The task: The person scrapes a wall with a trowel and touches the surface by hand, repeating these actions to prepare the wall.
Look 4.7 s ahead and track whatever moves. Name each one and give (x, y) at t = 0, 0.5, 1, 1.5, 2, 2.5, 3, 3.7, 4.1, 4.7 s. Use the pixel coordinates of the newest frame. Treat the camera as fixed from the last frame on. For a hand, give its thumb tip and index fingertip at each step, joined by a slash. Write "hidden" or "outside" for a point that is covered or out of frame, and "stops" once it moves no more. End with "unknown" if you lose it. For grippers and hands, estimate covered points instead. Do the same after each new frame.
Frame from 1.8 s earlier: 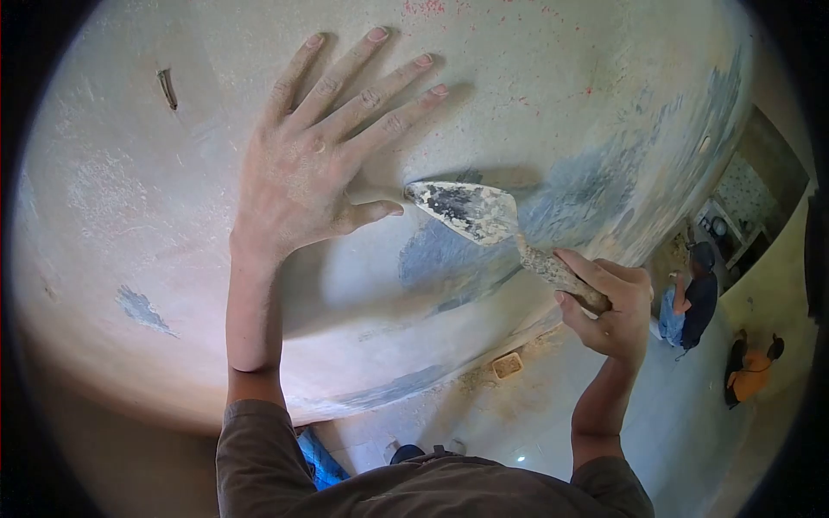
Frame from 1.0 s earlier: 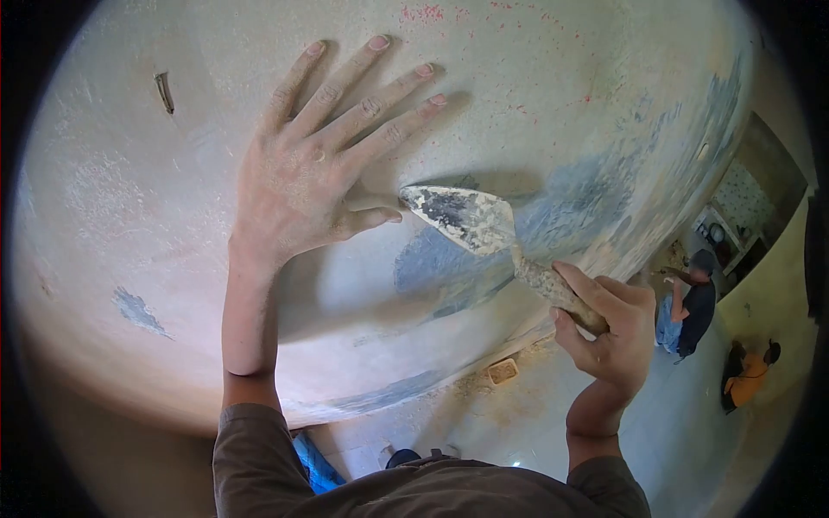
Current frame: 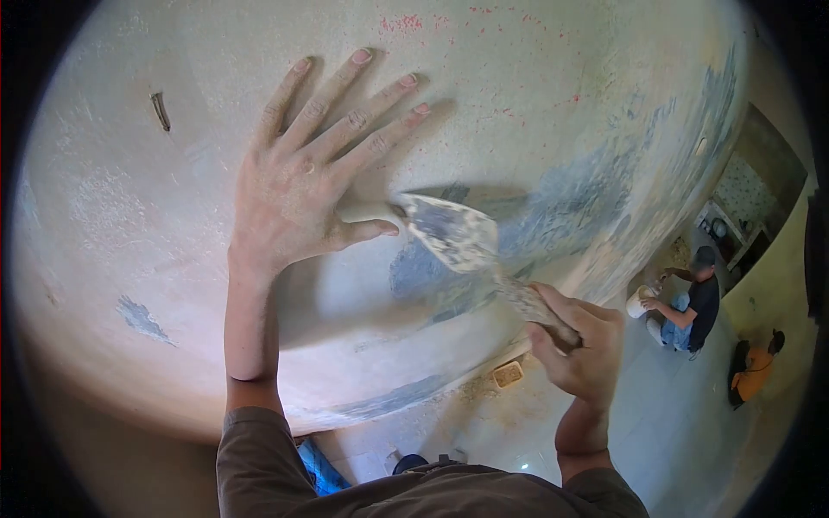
pointed metal trowel with plaster-crusted handle: (478, 251) (480, 258) (454, 245) (448, 244) (458, 265) (453, 271) (444, 255) (452, 265) (453, 267) (451, 272)
left hand: (373, 237)/(430, 110) (375, 240)/(433, 115) (377, 237)/(434, 110) (378, 245)/(432, 116) (392, 267)/(422, 120) (390, 254)/(430, 114) (387, 254)/(432, 116) (406, 260)/(428, 117) (403, 264)/(429, 121) (403, 255)/(428, 117)
right hand: (528, 324)/(536, 279) (524, 337)/(535, 296) (504, 331)/(514, 291) (501, 335)/(512, 294) (503, 347)/(515, 310) (490, 348)/(503, 313) (487, 344)/(497, 310) (492, 351)/(504, 318) (493, 353)/(504, 321) (486, 355)/(497, 324)

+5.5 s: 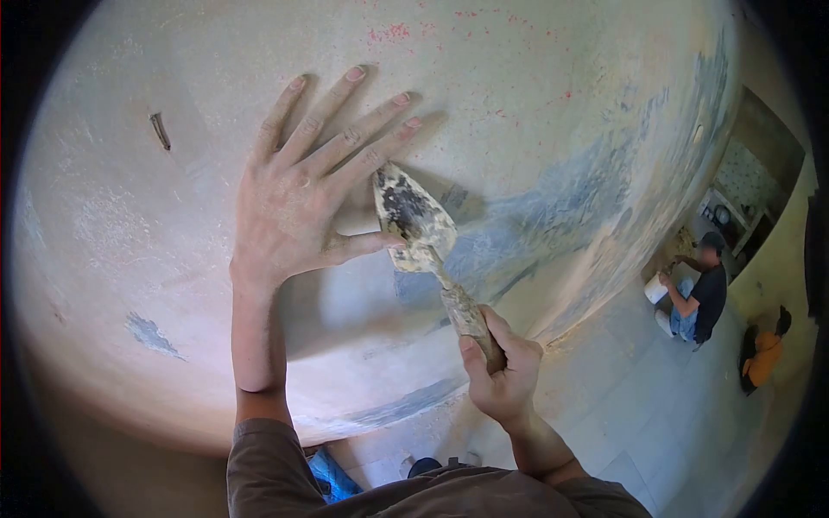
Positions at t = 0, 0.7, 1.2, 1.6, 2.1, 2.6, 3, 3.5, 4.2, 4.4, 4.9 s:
pointed metal trowel with plaster-crusted handle: (429, 246) (424, 286) (411, 293) (405, 287) (399, 282) (418, 263) (417, 289) (422, 277) (420, 290) (420, 256) (426, 271)
left hand: (406, 255)/(420, 125) (392, 299)/(429, 142) (389, 326)/(428, 158) (384, 313)/(426, 164) (375, 307)/(423, 166) (390, 295)/(422, 144) (380, 308)/(427, 158) (377, 305)/(428, 157) (388, 303)/(422, 147) (387, 300)/(422, 149) (391, 296)/(422, 147)
right hand: (464, 342)/(473, 311) (459, 379)/(457, 329) (450, 396)/(450, 337) (428, 398)/(440, 335) (418, 390)/(429, 332) (442, 372)/(452, 314) (441, 390)/(449, 335) (448, 379)/(461, 321) (450, 380)/(459, 328) (451, 362)/(461, 302) (458, 374)/(467, 320)

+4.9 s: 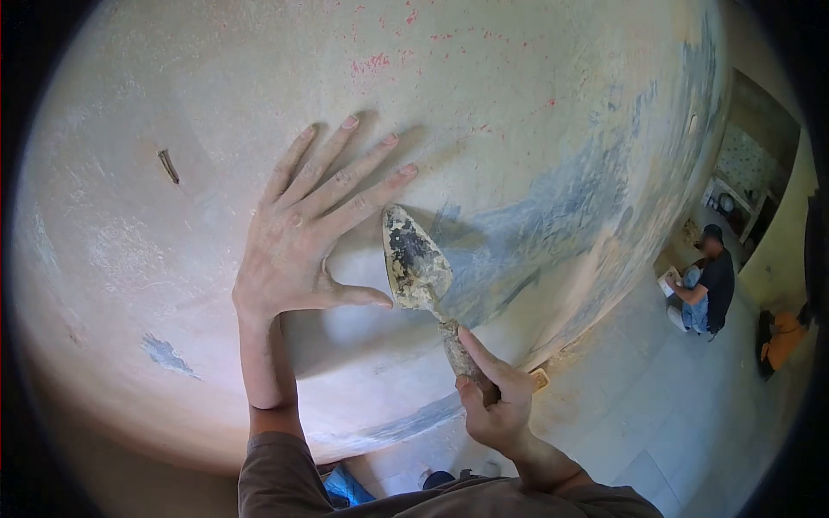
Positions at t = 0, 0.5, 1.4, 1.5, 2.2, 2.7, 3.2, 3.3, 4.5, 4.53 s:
pointed metal trowel with plaster-crusted handle: (425, 285) (431, 299) (430, 284) (440, 304) (525, 395) (522, 368) (482, 325) (480, 317) (477, 268) (477, 267)
left hand: (392, 309)/(409, 170) (392, 310)/(409, 174) (395, 313)/(406, 169) (403, 314)/(408, 168) (400, 274)/(331, 245) (393, 320)/(335, 301) (392, 337)/(344, 317) (392, 340)/(351, 318) (437, 270)/(454, 275) (437, 273)/(446, 275)
right hand: (461, 381)/(466, 329) (468, 387)/(471, 336) (465, 374)/(472, 325) (474, 387)/(479, 343) (555, 438)/(561, 406) (543, 422)/(546, 395) (520, 389)/(517, 358) (524, 381)/(517, 350) (552, 336)/(530, 288) (554, 333)/(531, 286)

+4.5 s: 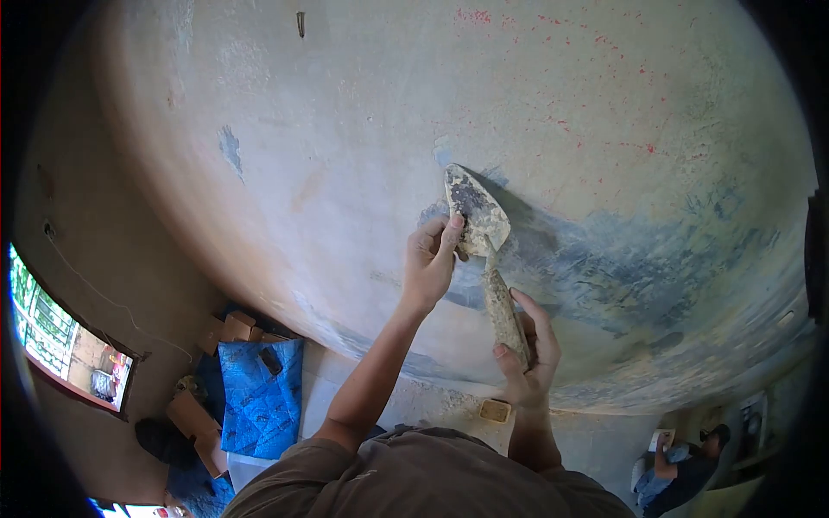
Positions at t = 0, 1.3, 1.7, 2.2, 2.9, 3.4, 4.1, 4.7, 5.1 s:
pointed metal trowel with plaster-crusted handle: (486, 238) (486, 226) (477, 225) (484, 235) (477, 230) (452, 214) (394, 312) (414, 311) (464, 309)
left hand: (453, 219)/(463, 230) (487, 279)/(468, 190) (476, 279)/(467, 180) (482, 281)/(468, 181) (484, 283)/(468, 178) (464, 259)/(443, 157) (375, 293)/(375, 274) (373, 275)/(389, 302) (423, 262)/(442, 285)
right hand: (498, 346)/(517, 293) (491, 339)/(516, 288) (485, 335)/(510, 281) (488, 338)/(512, 286) (477, 332)/(506, 283) (454, 318)/(482, 272) (438, 383)/(439, 348) (435, 390)/(432, 372) (467, 389)/(471, 372)

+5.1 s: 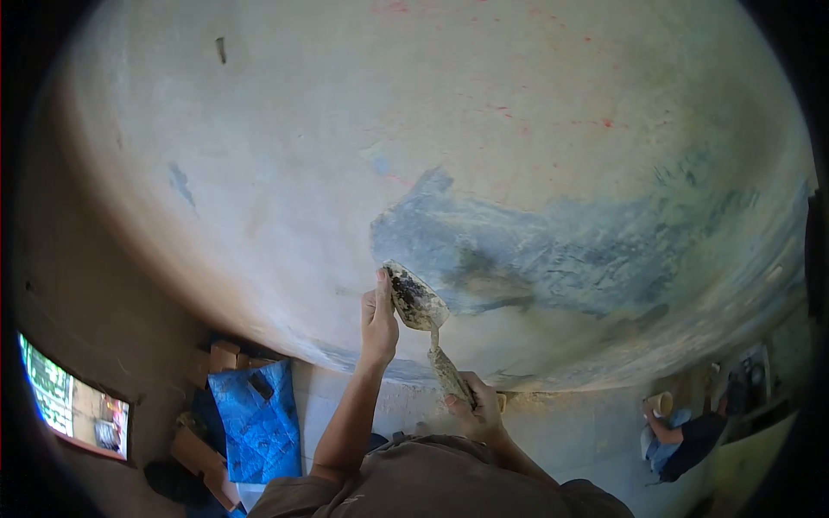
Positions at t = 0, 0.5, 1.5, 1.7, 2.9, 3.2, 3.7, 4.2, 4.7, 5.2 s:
pointed metal trowel with plaster-crusted handle: (429, 317) (485, 301) (526, 286) (525, 288) (537, 276) (528, 295) (543, 272) (546, 275) (545, 281) (559, 254)
left hand: (379, 276)/(402, 296) (451, 302)/(444, 280) (521, 241)/(501, 274) (523, 238)/(501, 273) (537, 217)/(513, 254) (527, 239)/(505, 273) (541, 212)/(516, 248) (546, 217)/(522, 252) (545, 219)/(519, 258) (557, 193)/(531, 229)
right hand: (446, 397)/(448, 379) (493, 383)/(483, 375) (520, 370)/(503, 370) (518, 371)/(500, 372) (524, 365)/(504, 366) (520, 374)/(502, 376) (531, 359)/(512, 358) (536, 361)/(516, 361) (534, 367)/(514, 370) (548, 349)/(527, 351)

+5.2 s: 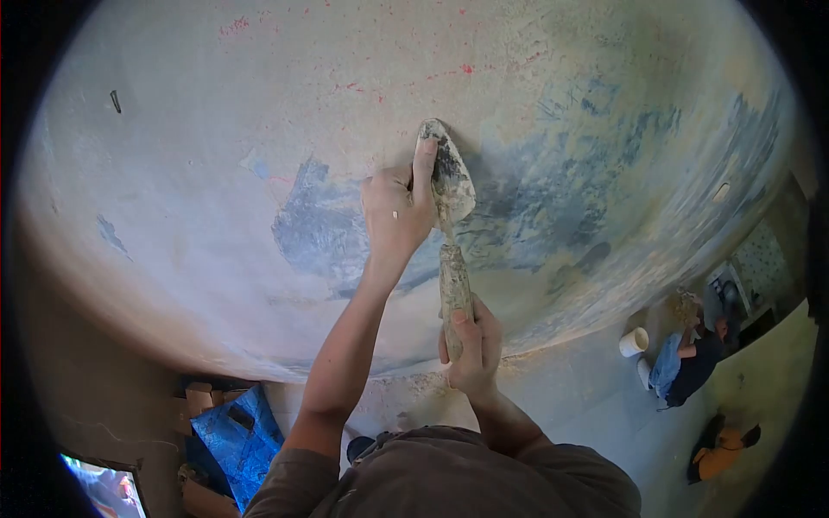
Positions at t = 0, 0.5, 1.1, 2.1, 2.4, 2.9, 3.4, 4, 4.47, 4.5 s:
pointed metal trowel with plaster-crusted handle: (448, 212) (452, 208) (442, 253) (449, 254) (456, 215) (467, 197) (471, 216) (467, 245) stops
left hand: (432, 152)/(418, 195) (434, 141)/(423, 190) (428, 188)/(417, 235) (435, 187)/(416, 232) (439, 144)/(424, 191) (450, 126)/(434, 165) (457, 149)/(438, 200) (455, 176)/(439, 221) stops
right hand: (460, 311)/(443, 317) (462, 306)/(440, 313) (453, 338)/(437, 346) (457, 336)/(442, 344) (463, 315)/(445, 322) (477, 297)/(455, 311) (476, 309)/(454, 321) (474, 331)/(451, 341) stops

